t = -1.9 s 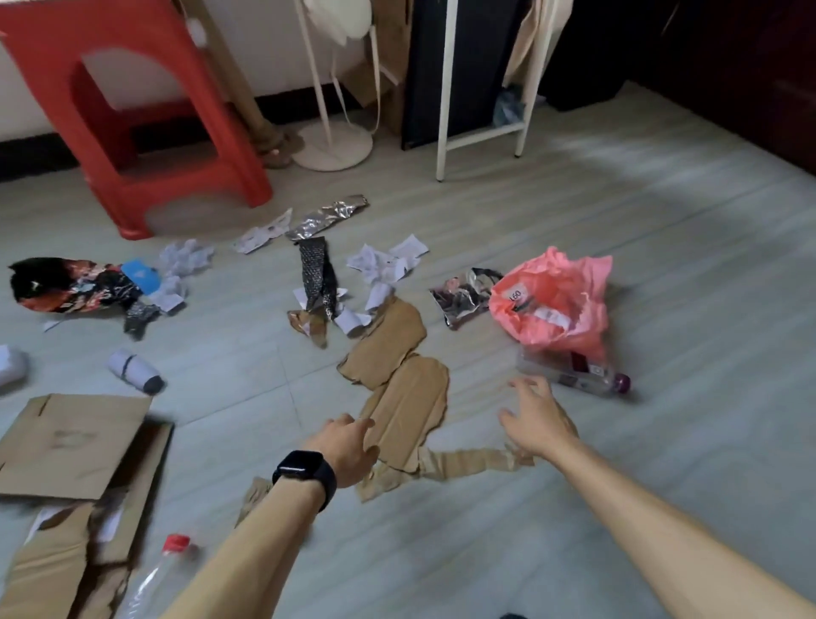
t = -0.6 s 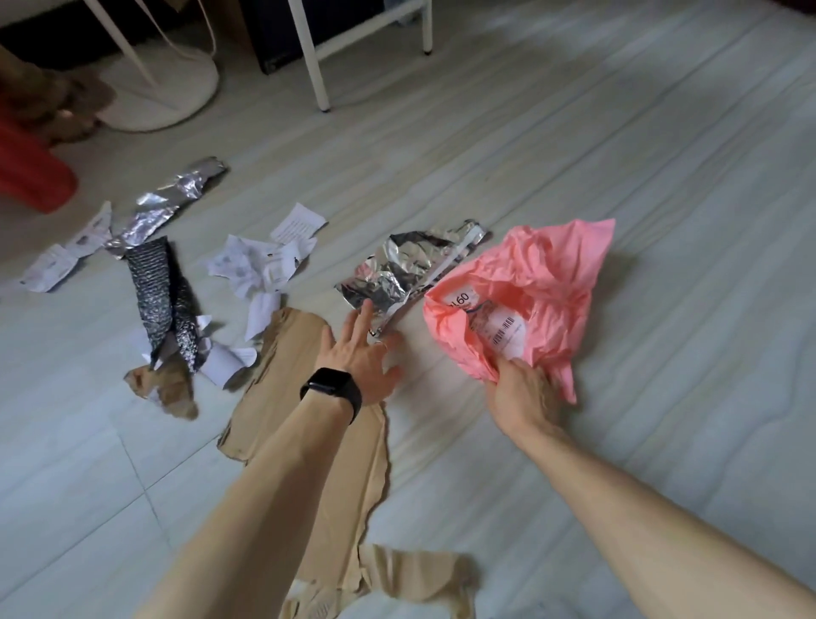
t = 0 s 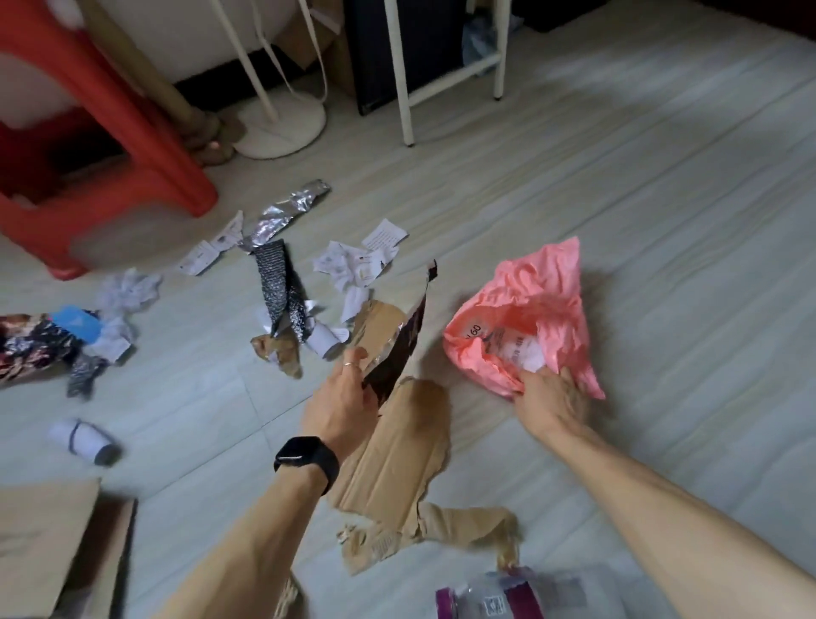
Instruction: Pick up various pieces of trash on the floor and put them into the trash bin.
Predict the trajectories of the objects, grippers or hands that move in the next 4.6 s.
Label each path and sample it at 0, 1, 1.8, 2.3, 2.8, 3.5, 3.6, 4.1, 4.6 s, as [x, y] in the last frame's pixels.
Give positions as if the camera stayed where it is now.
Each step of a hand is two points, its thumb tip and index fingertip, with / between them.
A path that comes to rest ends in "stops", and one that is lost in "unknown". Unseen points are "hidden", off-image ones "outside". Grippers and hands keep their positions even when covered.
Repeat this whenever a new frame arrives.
crumpled silver foil wrapper: [400, 342] hidden outside stops
right hand: [523, 391]/[517, 380] outside outside unknown

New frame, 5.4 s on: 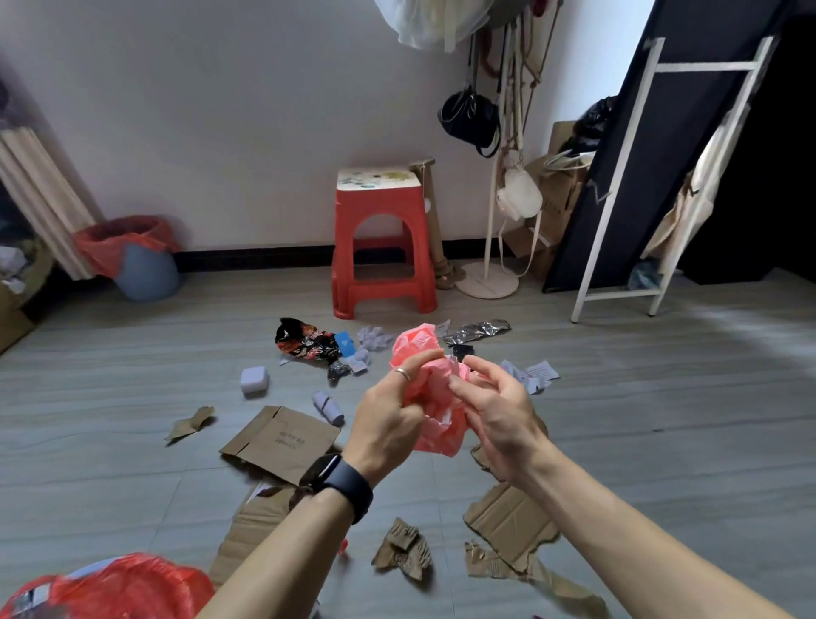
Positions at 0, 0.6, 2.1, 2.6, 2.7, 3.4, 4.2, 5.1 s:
pink plastic mailer bag: [431, 389] [419, 386] [344, 384] [69, 581] outside outside hidden hidden
left hand: [423, 404]/[449, 349] [449, 434]/[420, 340] [370, 386]/[356, 376] outside/[30, 612] outside outside [232, 470]/[226, 454] [435, 456]/[427, 426]
right hand: [445, 381]/[458, 361] [452, 428]/[432, 379] [371, 411]/[370, 389] [175, 548]/[174, 530] [134, 587]/[141, 560] [167, 618]/[175, 547] [281, 497]/[286, 465] [472, 424]/[486, 408]

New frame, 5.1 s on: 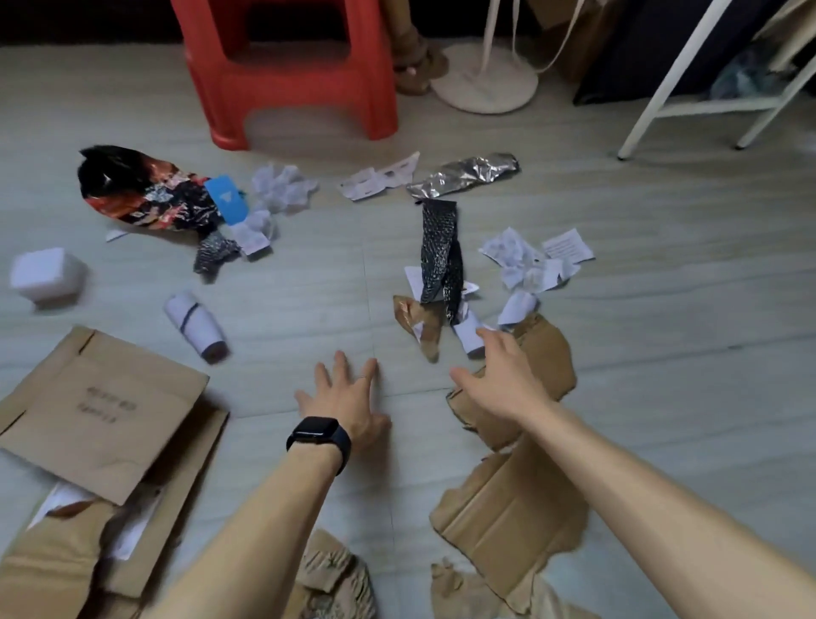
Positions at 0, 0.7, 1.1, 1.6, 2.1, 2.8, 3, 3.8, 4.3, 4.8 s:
black bubble wrap strip with brown tape and paper: [437, 272] [402, 315] [396, 342] [386, 350] [282, 417] hidden hidden hidden hidden outside
rolled white paper tube: [196, 325] [196, 325] [200, 295] [307, 340] [60, 493] outside stops
curled white paper scrap: [471, 333] [450, 398] [419, 456] stops
left hand: [387, 417]/[374, 360] [390, 415]/[357, 336] [249, 313]/[227, 286] [305, 361]/[314, 352] [12, 575]/[58, 549] unknown
right hand: [453, 368]/[479, 330] [428, 358]/[411, 357] [413, 391]/[403, 398] [401, 392]/[396, 396] [305, 491]/[334, 465] unknown

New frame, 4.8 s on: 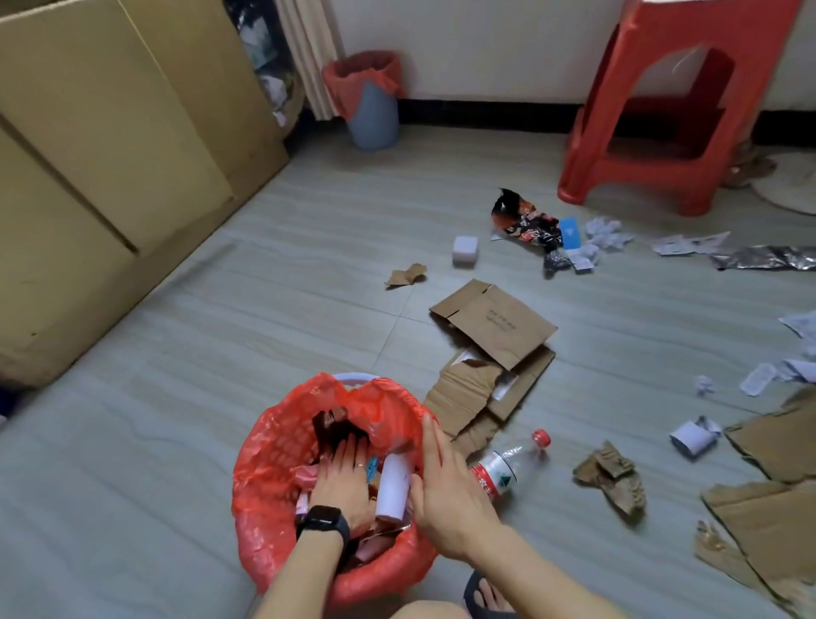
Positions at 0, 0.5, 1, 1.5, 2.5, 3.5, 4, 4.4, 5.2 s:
black bubble wrap strip with brown tape and paper: [334, 437] [337, 497] hidden hidden hidden hidden hidden hidden hidden
curled white paper scrap: [695, 437] [695, 437] [695, 437] [695, 437] [695, 437] [695, 437] [695, 437] [697, 435] [715, 413]
white oval tag: [759, 379] [759, 379] [759, 379] [759, 379] [759, 379] [732, 400] [732, 401] [713, 428] [699, 424]
bunch of white paper scraps: [802, 342] [802, 342] [802, 342] [802, 342] [802, 342] outside [801, 363] [766, 377] [809, 358]
printed white paper slip: outside outside outside outside outside outside outside [808, 343] [812, 331]
left hand: [374, 520]/[358, 481] [383, 492]/[371, 468] [574, 362]/[564, 351] [697, 426]/[687, 408] [697, 382]/[707, 380] [735, 387]/[715, 376] [737, 389]/[715, 388] [727, 422]/[709, 414] [708, 406]/[707, 388]
right hand: [414, 473]/[431, 412] [411, 478]/[425, 415] [607, 386]/[614, 368] outside [784, 381]/[769, 365] [810, 338]/outside [813, 364]/[800, 346] [785, 374]/[776, 370] [812, 348]/outside

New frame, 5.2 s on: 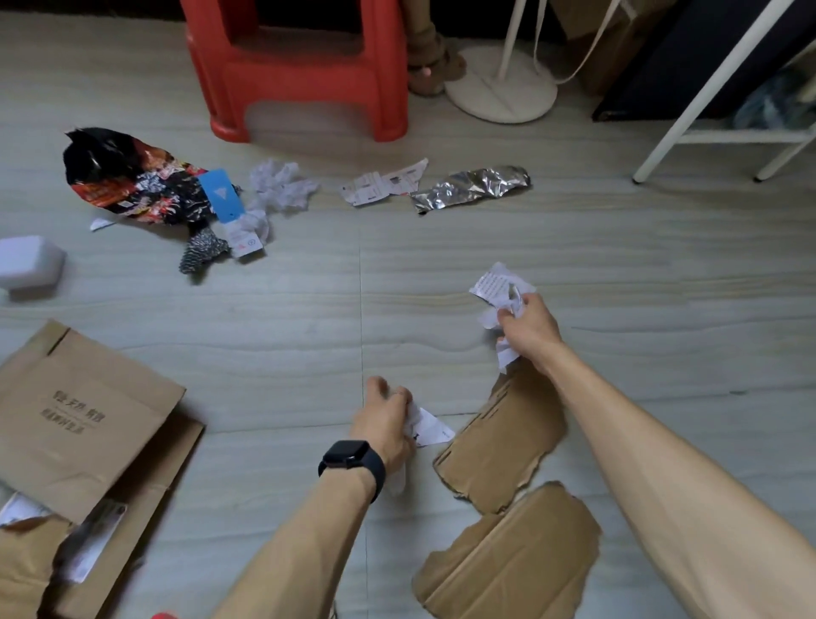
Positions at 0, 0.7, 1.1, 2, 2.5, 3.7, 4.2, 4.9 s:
curled white paper scrap: [425, 429] [424, 423] [424, 425] outside hidden hidden hidden hidden
white oval tag: [396, 475] [396, 465] [396, 470] outside hidden hidden hidden hidden
bunch of white paper scraps: [505, 319] [503, 305] [479, 328] [314, 564] hidden hidden hidden hidden
printed white paper slip: [502, 285] [505, 268] [477, 303] [422, 453] [390, 417] [390, 417] [390, 417] [359, 449]
left hand: [409, 433]/[409, 402] [414, 429]/[414, 399] [415, 431]/[414, 402] outside unknown
right hand: [505, 308]/[513, 300] [494, 301]/[511, 269] [476, 326]/[480, 329] [272, 594]/[294, 604] unknown

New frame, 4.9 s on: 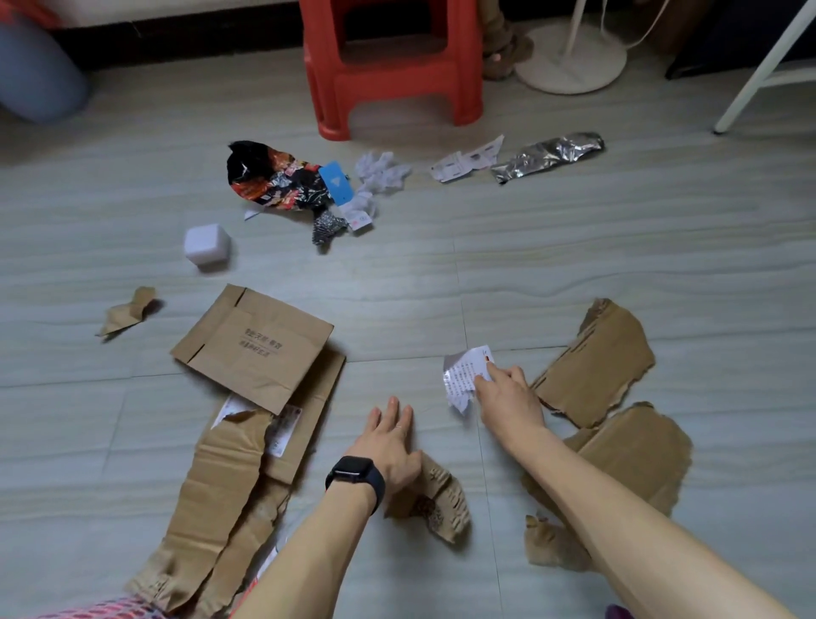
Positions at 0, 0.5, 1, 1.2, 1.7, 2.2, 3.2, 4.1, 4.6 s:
printed white paper slip: [467, 375] [457, 399] [442, 396] [361, 392] outside outside outside hidden hidden
crumpled cardboard scrap: [433, 498] [433, 498] [433, 498] [433, 498] [433, 498] [433, 498] [412, 487] [446, 497] [496, 505]
large torn cardboard piece: [625, 466] [625, 466] [625, 466] [625, 466] [625, 466] [625, 466] [625, 466] [593, 432] [609, 446]
thin torn cardboard strip: [557, 545] [557, 545] [557, 545] [557, 545] [557, 545] [557, 545] [557, 545] [557, 545] [608, 524]
left hand: [417, 448]/[406, 400] [456, 435]/[442, 429] [403, 389]/[391, 396] [272, 407]/[258, 413] outside outside outside/[220, 542] [452, 510]/[436, 477] [521, 520]/[490, 499]
right hand: [484, 389]/[482, 379] [474, 419]/[466, 403] [457, 396]/[462, 399] [376, 395]/[383, 397] outside outside [376, 584]/[400, 526] [583, 504]/[554, 446] [614, 444]/[597, 401]

